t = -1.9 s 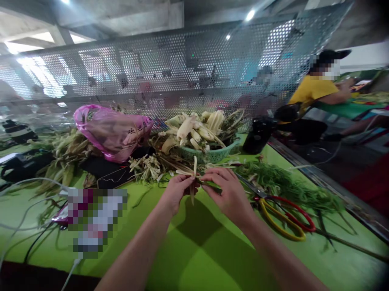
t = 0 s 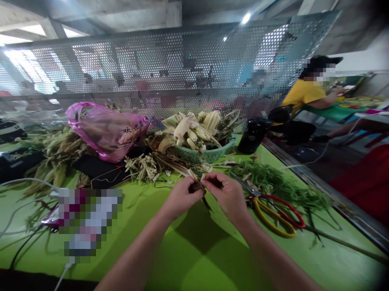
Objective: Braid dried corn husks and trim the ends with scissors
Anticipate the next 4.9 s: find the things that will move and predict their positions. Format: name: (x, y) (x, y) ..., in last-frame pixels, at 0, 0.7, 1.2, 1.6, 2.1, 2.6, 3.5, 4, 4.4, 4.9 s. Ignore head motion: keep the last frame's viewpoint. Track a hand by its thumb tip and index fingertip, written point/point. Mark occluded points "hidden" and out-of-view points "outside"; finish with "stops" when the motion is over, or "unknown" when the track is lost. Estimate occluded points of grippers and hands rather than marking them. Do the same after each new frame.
left hand: (205, 189)/(205, 190) (197, 181)/(200, 183) (197, 191)/(200, 193) (203, 193)/(208, 194) (199, 188)/(206, 190) (198, 192)/(198, 192) (196, 191)/(194, 189) (196, 195)/(192, 194) (196, 194)/(196, 191) (195, 189)/(199, 187)
right hand: (204, 181)/(204, 180) (203, 178)/(202, 177) (199, 185)/(197, 185) (200, 185)/(201, 180) (203, 181)/(202, 180) (200, 186)/(196, 185) (201, 186)/(200, 188) (201, 189)/(199, 189) (202, 188)/(196, 186) (204, 187)/(198, 181)

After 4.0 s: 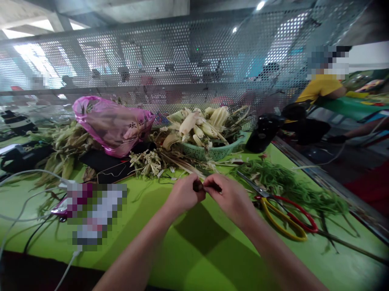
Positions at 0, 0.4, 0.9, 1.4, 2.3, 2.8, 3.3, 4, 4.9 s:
small corn husk braid: (201, 187) (202, 185) (203, 184) (205, 182) (206, 184) (206, 179) (209, 180) (207, 183) (208, 179)
left hand: (202, 193)/(197, 191) (201, 192)/(201, 189) (200, 187)/(204, 185) (205, 188)/(207, 186) (205, 185)/(209, 186) (200, 180)/(206, 183) (206, 183)/(210, 189) (210, 182)/(215, 187) (207, 180)/(209, 186)
right hand: (206, 187)/(204, 187) (208, 186)/(201, 184) (210, 185)/(203, 179) (211, 184)/(206, 180) (212, 181)/(210, 184) (204, 184)/(203, 169) (214, 184)/(210, 179) (212, 184)/(207, 181) (217, 175)/(214, 174)

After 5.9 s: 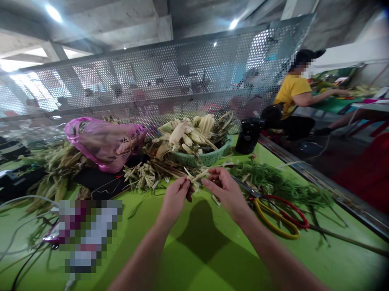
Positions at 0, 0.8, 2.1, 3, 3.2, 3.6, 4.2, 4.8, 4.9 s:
small corn husk braid: (194, 181) (195, 183) (201, 189) (200, 186) (201, 188) (196, 183) (196, 187) (192, 184) (193, 184)
left hand: (191, 181)/(192, 190) (192, 180)/(193, 184) (210, 199)/(213, 199) (206, 189)/(205, 193) (205, 188)/(205, 195) (197, 183)/(198, 187) (197, 185)/(197, 189) (193, 180)/(192, 181) (195, 181)/(194, 182)
right hand: (202, 179)/(208, 176) (204, 183)/(208, 190) (199, 187)/(201, 187) (202, 181)/(206, 186) (203, 180)/(208, 187) (200, 182)/(204, 190) (204, 185)/(209, 193) (194, 191)/(199, 191) (195, 190)/(200, 191)

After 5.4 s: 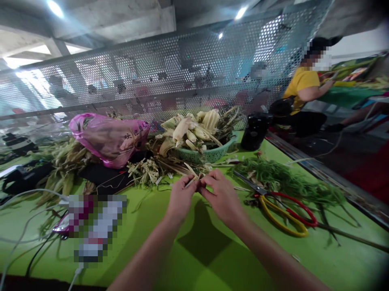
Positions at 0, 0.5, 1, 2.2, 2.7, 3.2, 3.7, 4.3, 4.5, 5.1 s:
small corn husk braid: (198, 180) (197, 181) (199, 182) (206, 184) (200, 181) (198, 182) (197, 180) (205, 181) (205, 181) (201, 180)
left hand: (201, 180)/(202, 180) (198, 178)/(199, 180) (202, 181)/(201, 184) (209, 187)/(211, 184) (202, 181)/(202, 183) (197, 178)/(196, 182) (198, 178)/(197, 176) (206, 184)/(207, 182) (206, 184)/(208, 182) (203, 181)/(202, 183)
right hand: (200, 185)/(202, 191) (197, 190)/(202, 197) (203, 181)/(205, 185) (206, 179)/(210, 183) (206, 178)/(206, 181) (204, 181)/(206, 183) (202, 189)/(195, 186) (212, 174)/(212, 177) (212, 174)/(212, 177) (206, 178)/(207, 177)

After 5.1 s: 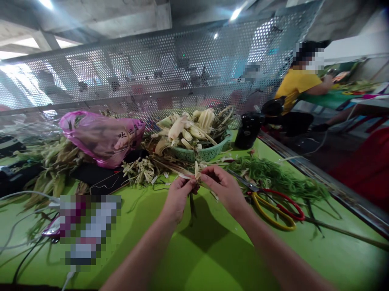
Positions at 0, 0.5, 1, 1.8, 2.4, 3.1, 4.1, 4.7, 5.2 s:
small corn husk braid: (196, 179) (202, 182) (204, 183) (209, 183) (205, 184) (205, 183) (197, 179) (191, 180) (198, 181)
left hand: (198, 179)/(197, 181) (209, 188)/(204, 190) (201, 182)/(205, 189) (207, 190)/(208, 190) (208, 191)/(204, 196) (206, 189)/(204, 190) (198, 184)/(199, 183) (192, 178)/(192, 180) (198, 185)/(198, 185)
right hand: (201, 176)/(202, 175) (204, 174)/(207, 178) (208, 170)/(210, 174) (208, 171)/(211, 176) (205, 175)/(208, 180) (204, 176)/(207, 181) (199, 178)/(198, 176) (196, 182)/(198, 183) (203, 179)/(202, 180)

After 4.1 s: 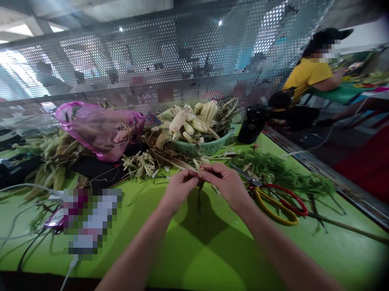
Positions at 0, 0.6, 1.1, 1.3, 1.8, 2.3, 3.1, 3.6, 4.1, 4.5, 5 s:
small corn husk braid: (199, 174) (193, 174) (201, 176) (201, 175) (203, 177) (203, 175) (204, 178) (199, 192) (193, 193) stops
left hand: (201, 178)/(202, 177) (195, 172)/(194, 174) (200, 179)/(201, 180) (200, 180)/(200, 181) (205, 181)/(201, 179) (202, 181)/(200, 182) (203, 180)/(203, 181) (194, 192)/(198, 193) (180, 175)/(184, 178) (180, 179)/(183, 180) (180, 175)/(183, 178)
right hand: (202, 173)/(200, 170) (199, 177)/(200, 178) (205, 174)/(205, 175) (203, 174)/(203, 172) (203, 172)/(207, 176) (203, 171)/(209, 178) (204, 170)/(208, 175) (205, 172)/(205, 173) (199, 176)/(197, 177) (191, 172)/(190, 174) (191, 162)/(195, 164)

